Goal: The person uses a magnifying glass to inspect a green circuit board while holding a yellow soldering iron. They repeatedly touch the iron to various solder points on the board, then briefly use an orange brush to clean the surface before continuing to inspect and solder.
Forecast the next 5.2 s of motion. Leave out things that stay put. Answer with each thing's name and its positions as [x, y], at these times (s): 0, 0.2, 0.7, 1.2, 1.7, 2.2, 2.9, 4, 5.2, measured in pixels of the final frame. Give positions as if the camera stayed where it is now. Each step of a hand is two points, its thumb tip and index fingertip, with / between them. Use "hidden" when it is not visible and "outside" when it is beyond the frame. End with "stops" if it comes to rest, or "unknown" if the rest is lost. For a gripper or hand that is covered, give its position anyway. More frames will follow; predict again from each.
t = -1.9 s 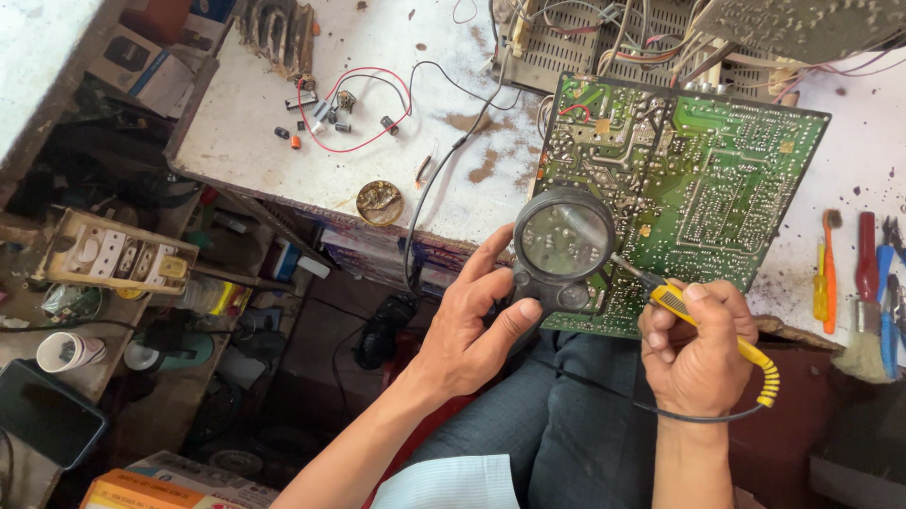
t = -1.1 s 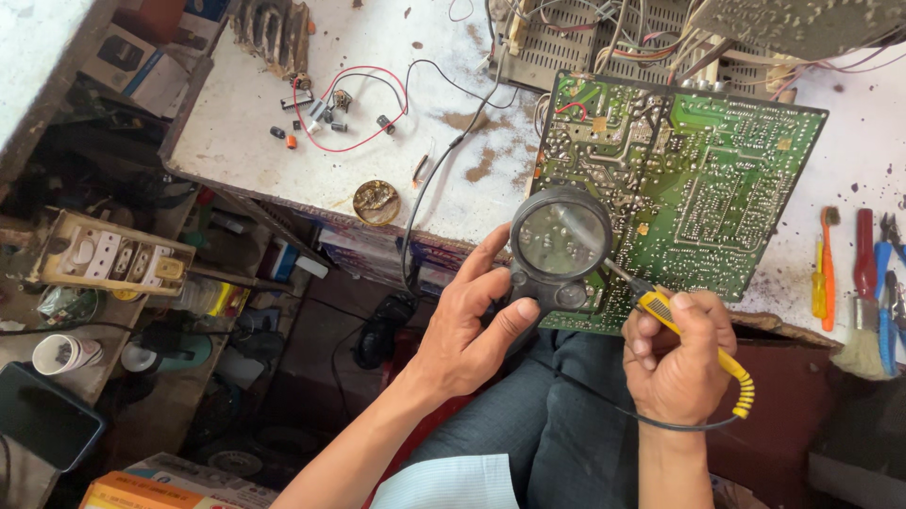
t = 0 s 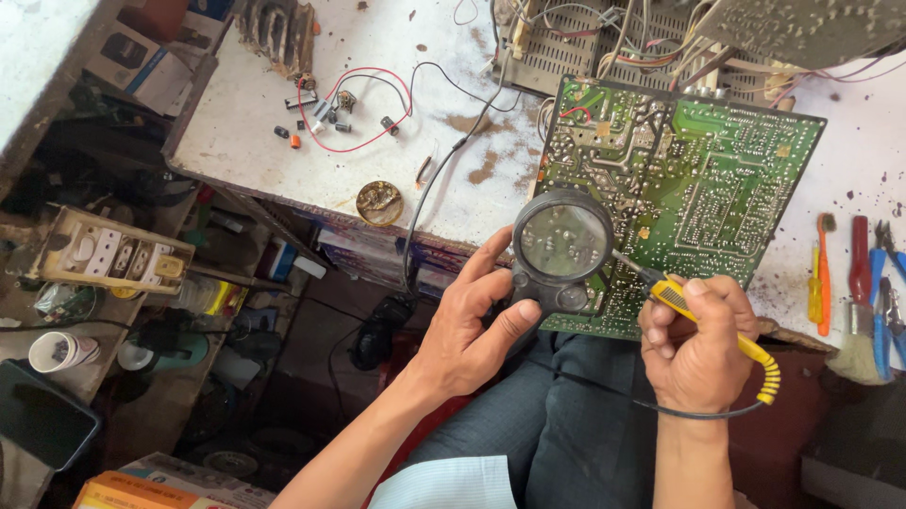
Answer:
black magnifying glass: [561, 256] [560, 256] [559, 255] [558, 254] [556, 256] [530, 249] [535, 253] [560, 255] [560, 255]
yellow soldering iron: [667, 291] [669, 289] [675, 280] [673, 280] [757, 306] [850, 395] [852, 383] [672, 286] [670, 291]
left hand: [535, 311]/[520, 299] [534, 311]/[514, 301] [532, 307]/[521, 295] [533, 307]/[523, 291] [528, 309]/[527, 285] [534, 292]/[533, 280] [534, 299]/[541, 282] [535, 308]/[520, 299] [535, 309]/[511, 304]
right hand: [700, 287]/[686, 301] [698, 283]/[688, 300] [705, 275]/[700, 290] [705, 274]/[694, 287] [809, 306]/[791, 323] [875, 400]/[864, 409] [879, 387]/[873, 406] [706, 279]/[690, 290] [702, 284]/[691, 299]

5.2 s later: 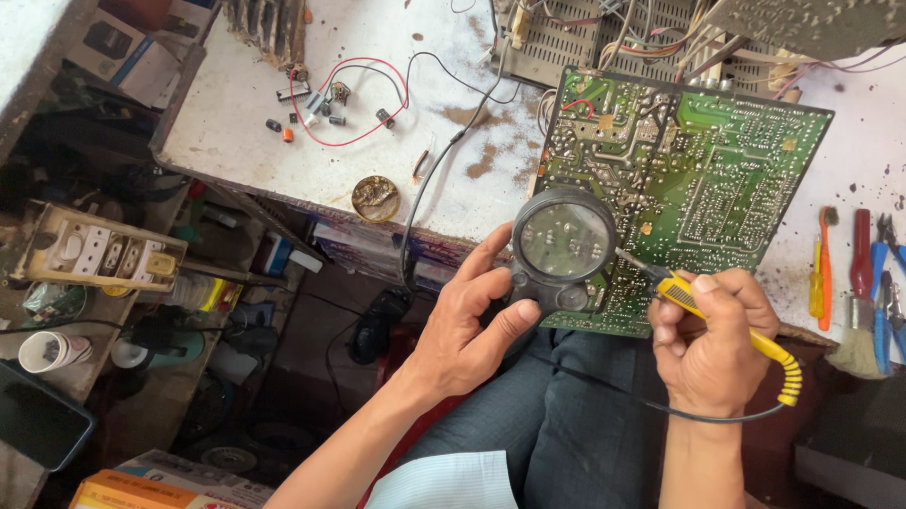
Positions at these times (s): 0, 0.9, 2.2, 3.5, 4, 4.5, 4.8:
yellow soldering iron: [674, 290] [694, 258] [653, 322] [640, 318] stops
right hand: [707, 283]/[695, 298] [731, 244]/[728, 266] [687, 325]/[676, 336] [670, 318]/[661, 329] stops

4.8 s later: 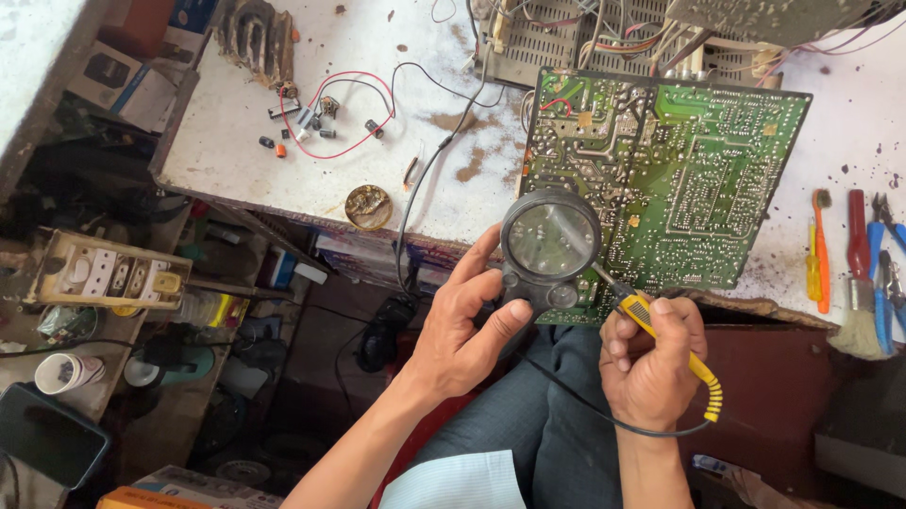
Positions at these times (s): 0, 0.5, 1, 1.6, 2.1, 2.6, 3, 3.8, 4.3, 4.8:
yellow soldering iron: [634, 307] [632, 310] [623, 325] [603, 327] [613, 327] [599, 332] stops
left hand: [526, 308]/[513, 298] [529, 309]/[507, 305] [529, 309]/[513, 303] [530, 312]/[518, 299] [531, 311]/[519, 299] [530, 312]/[519, 300] [531, 312]/[513, 304] [530, 316]/[530, 289] [531, 314]/[519, 302] [534, 312]/[524, 298]
right hand: [664, 305]/[655, 318] [661, 307]/[649, 319] [638, 334]/[643, 325] [611, 337]/[622, 324] [624, 339]/[632, 325] [606, 339]/[618, 326] [607, 340]/[621, 326] [616, 343]/[627, 332] [609, 341]/[620, 327] [608, 339]/[622, 327]

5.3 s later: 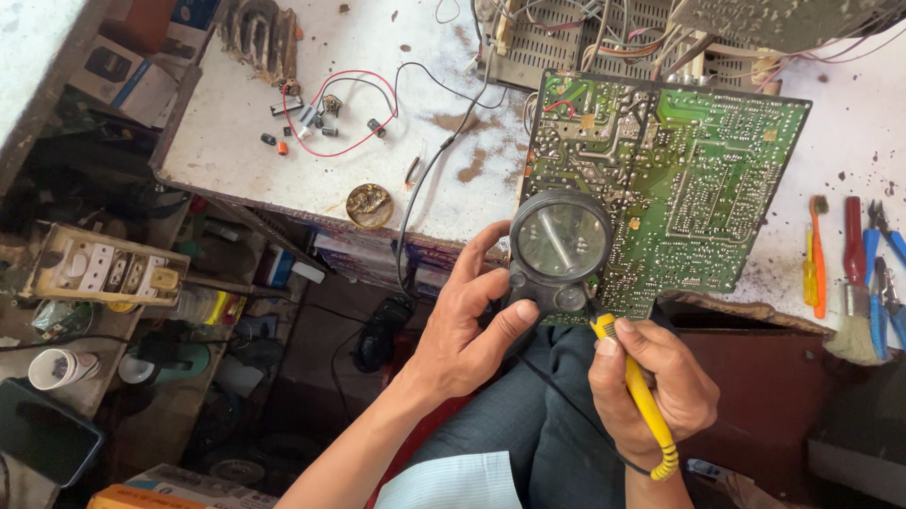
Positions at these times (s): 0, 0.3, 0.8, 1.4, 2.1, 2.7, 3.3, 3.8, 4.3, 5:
yellow soldering iron: [604, 328] [609, 327] [606, 327] [601, 329] [598, 327] [600, 331] [603, 330] [608, 334] [612, 327] [624, 328]
left hand: [535, 312]/[536, 283] [534, 311]/[532, 288] [535, 311]/[532, 286] [533, 312]/[525, 294] [532, 312]/[522, 298] [532, 314]/[529, 292] [533, 313]/[528, 289] [533, 312]/[521, 297] stops
right hand: [613, 339]/[626, 324] [617, 336]/[628, 323] [610, 337]/[624, 322] [601, 336]/[620, 320] [599, 332]/[618, 317] [603, 335]/[617, 323] [609, 338]/[623, 324] [615, 344]/[628, 329] [620, 337]/[629, 324] [635, 335]/[642, 327]

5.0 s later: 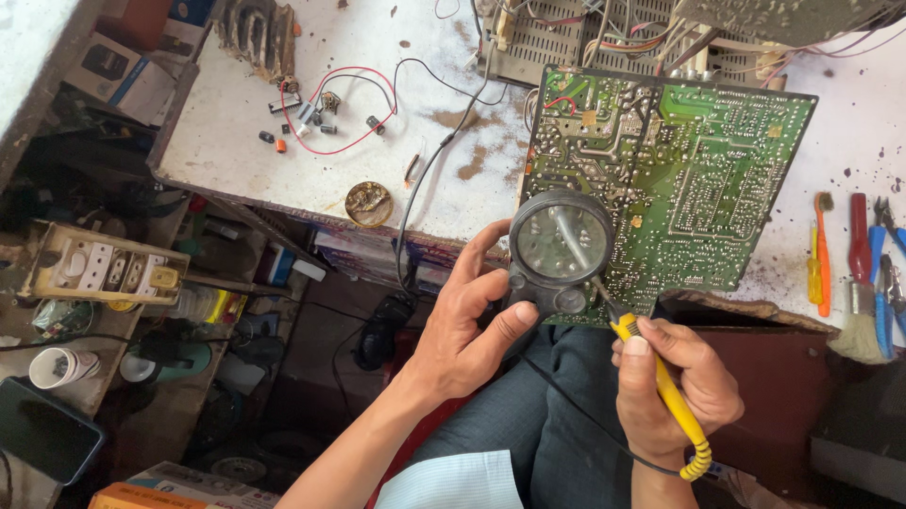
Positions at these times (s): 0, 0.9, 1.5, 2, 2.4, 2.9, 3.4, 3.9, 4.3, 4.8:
black magnifying glass: [558, 256] [560, 258] [519, 253] [525, 260] [552, 256] stops
yellow soldering iron: [626, 328] [619, 332] [872, 366] [819, 299] [840, 331] [629, 266] [621, 272] [615, 267] [626, 267] [633, 272]
small yellow screwdriver: [814, 269] [814, 269] [814, 269] [806, 268] [799, 267] [561, 245] [558, 253] [550, 256] [562, 254] [572, 251]
left hand: [535, 313]/[522, 300] [537, 314]/[520, 301] [511, 305]/[521, 280] [517, 309]/[524, 281] [527, 315]/[527, 288] [530, 314]/[524, 293] stops
right hand: [637, 335]/[644, 328] [629, 343]/[639, 330] outside/[884, 360] [805, 283]/[824, 274] [789, 313]/[819, 310] [587, 284]/[609, 276] [579, 292]/[602, 284] [563, 291]/[595, 279] [570, 287]/[605, 277] [578, 285]/[610, 279]

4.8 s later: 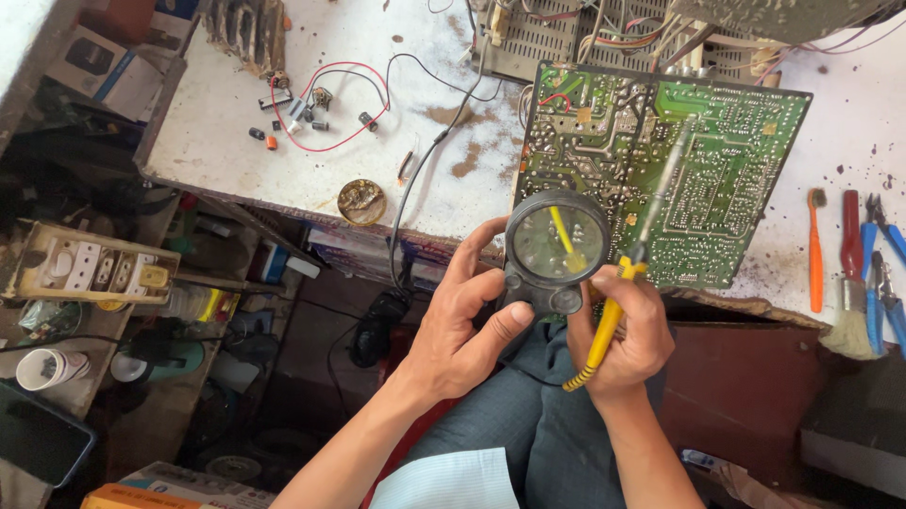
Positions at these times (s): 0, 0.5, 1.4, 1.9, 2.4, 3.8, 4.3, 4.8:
yellow soldering iron: [630, 269] [632, 266] [626, 258] [610, 270] [616, 263] [628, 259] [618, 245] [617, 252]
small yellow screwdriver: [569, 247] [575, 246] [578, 239] [551, 248] [557, 244] stops
right hand: [575, 282]/[607, 275] [594, 281]/[613, 277] [588, 270]/[611, 268] [566, 291]/[592, 280] [563, 282]/[594, 272] [582, 272]/[608, 271] [561, 277]/[601, 262] [566, 277]/[601, 264]

